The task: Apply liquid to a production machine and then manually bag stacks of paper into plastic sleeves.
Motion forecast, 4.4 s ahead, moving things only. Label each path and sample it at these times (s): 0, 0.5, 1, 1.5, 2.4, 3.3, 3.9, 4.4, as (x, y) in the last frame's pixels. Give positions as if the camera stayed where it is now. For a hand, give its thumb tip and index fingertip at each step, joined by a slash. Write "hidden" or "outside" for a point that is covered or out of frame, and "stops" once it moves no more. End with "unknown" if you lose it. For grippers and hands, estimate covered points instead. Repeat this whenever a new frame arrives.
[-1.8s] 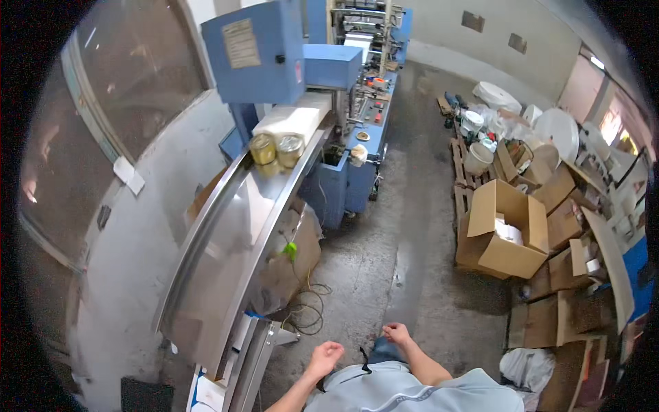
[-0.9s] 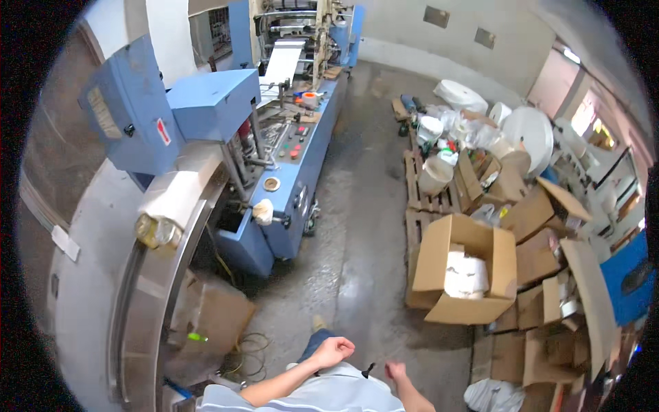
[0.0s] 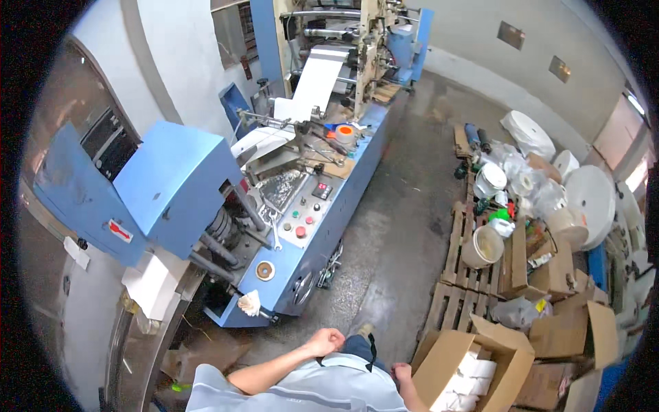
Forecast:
left hand: (343, 342)/(345, 341) (391, 278)/(394, 277) (434, 187)/(425, 194) (428, 164)/(427, 166) (443, 109)/(442, 110) (447, 143)/(445, 146) (454, 152)/(454, 152) (460, 145)/(457, 150)
right hand: (397, 365)/(395, 366) (434, 296)/(432, 298) (459, 255)/(457, 253) (460, 222)/(460, 223) (473, 164)/(473, 167) (444, 121)/(445, 121) (440, 110)/(440, 111) (428, 115)/(429, 116)

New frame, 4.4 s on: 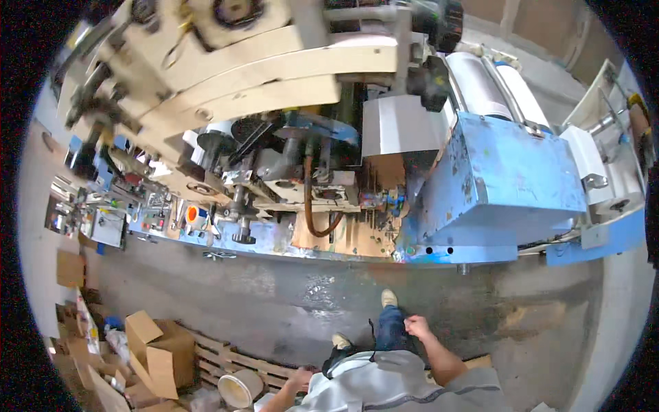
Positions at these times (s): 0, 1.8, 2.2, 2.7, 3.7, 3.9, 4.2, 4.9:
clear plastic jar: hidden (245, 396) (245, 396) (245, 396) (229, 396) (228, 397) (236, 393) (225, 407)
left hand: (319, 380)/(314, 374) (352, 405)/(361, 405) (339, 406)/(348, 403) (321, 406)/(328, 403) (280, 399)/(294, 400) (256, 406)/(266, 406) (265, 400)/(275, 398) (252, 407)/(263, 406)
right hand: (406, 321)/(406, 323) (320, 329)/(321, 330) (293, 334)/(295, 334) (248, 374)/(251, 371) (228, 386)/(227, 385) (223, 391)/(224, 386) (230, 388)/(233, 382) (226, 401)/(225, 397)

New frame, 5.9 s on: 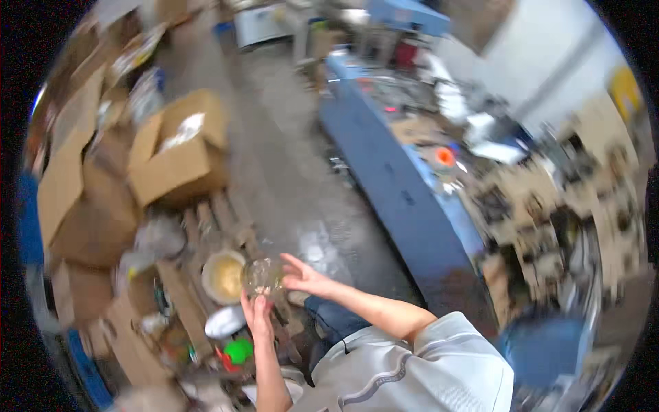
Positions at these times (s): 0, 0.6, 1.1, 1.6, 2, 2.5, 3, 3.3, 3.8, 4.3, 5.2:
clear plastic jar: (264, 277) (507, 312) (581, 301) (584, 272) (582, 257) (582, 257) (578, 255) (577, 255) (578, 249) stops
left hand: (262, 299)/(247, 288) (390, 340)/(381, 339) (419, 341)/(409, 345) (410, 339)/(402, 342) (400, 360)/(396, 365) (403, 364)/(400, 367) (404, 364)/(400, 367) stops
right hand: (287, 283)/(287, 255) (514, 321)/(507, 305) (584, 312)/(574, 307) (593, 269)/(588, 271) (591, 250)/(586, 251) (591, 247)/(587, 247) (584, 249)/(581, 250) (584, 247)/(582, 248) (583, 243)/(582, 243) stops

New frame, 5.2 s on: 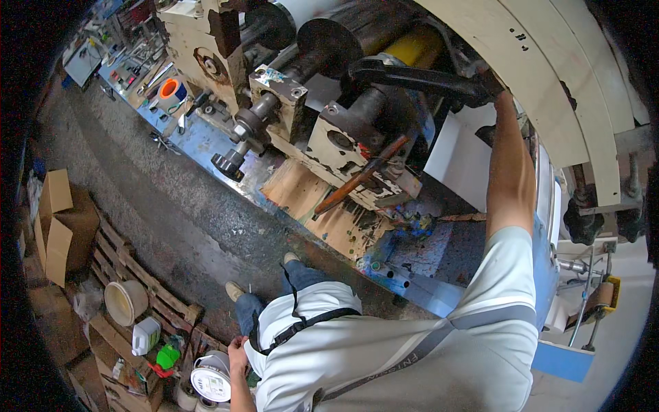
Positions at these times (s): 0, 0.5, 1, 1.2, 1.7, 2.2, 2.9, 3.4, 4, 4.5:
clear plastic jar: (492, 84) (488, 97) (459, 121) (498, 161) (473, 180) (471, 169) (472, 162) (466, 208) (132, 274) (102, 302)
left hand: (247, 337)/(249, 339) (239, 336)/(242, 340) (204, 333)/(203, 334) (210, 321)/(207, 321) (213, 322)/(214, 318) (222, 321)/(219, 317) (222, 313)/(222, 313) (222, 315)/(220, 314) (170, 309)/(173, 310) (185, 341)/(202, 351)
right hand: (486, 77)/(487, 75) (490, 94)/(492, 89) (486, 116)/(477, 116) (526, 172)/(514, 170) (470, 191)/(508, 203) (460, 179)/(511, 191) (465, 172)/(509, 182) (490, 249)/(495, 225) (124, 273)/(139, 252) (108, 306)/(96, 287)

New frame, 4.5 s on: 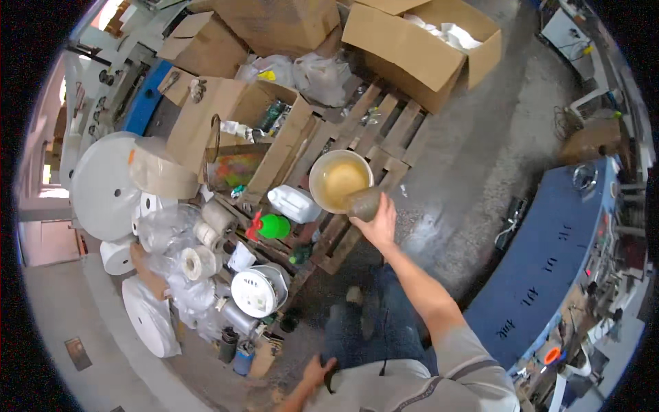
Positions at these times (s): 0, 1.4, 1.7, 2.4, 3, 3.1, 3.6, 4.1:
left hand: (336, 360)/(320, 355) (491, 189)/(479, 195) (584, 127)/(576, 144) (560, 101)/(552, 101) (574, 88)/(568, 83) (576, 91)/(570, 87) (579, 85)/(576, 82) (606, 94)/(604, 92)
right hand: (359, 220)/(388, 194) (544, 242)/(530, 248) (593, 151)/(592, 154) (544, 172)/(532, 171) (554, 141)/(545, 139) (554, 139)/(545, 137) (595, 120)/(587, 118) (605, 111)/(601, 113)

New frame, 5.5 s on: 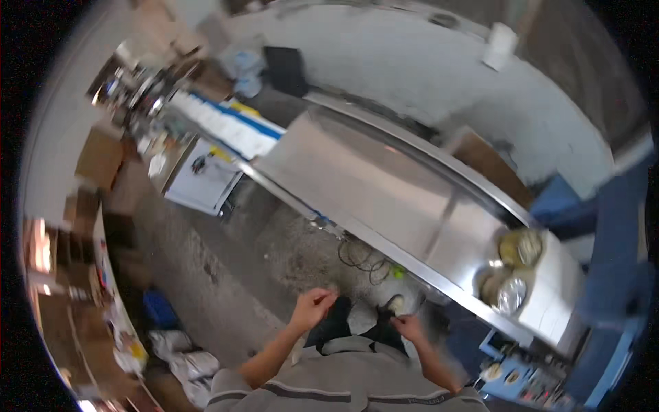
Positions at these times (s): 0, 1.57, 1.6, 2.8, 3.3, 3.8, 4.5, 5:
left hand: (337, 299)/(336, 300) (167, 287)/(170, 290) (165, 284)/(167, 286) (128, 246)/(129, 248) (110, 207)/(110, 210) (113, 199)/(114, 201) (120, 149)/(120, 151) (137, 121)/(139, 123)
right hand: (394, 319)/(396, 323) (173, 220)/(180, 223) (173, 222)/(180, 224) (141, 201)/(144, 201) (135, 193)/(138, 194) (122, 155)/(124, 156) (125, 138)/(127, 139) (134, 126)/(135, 129)

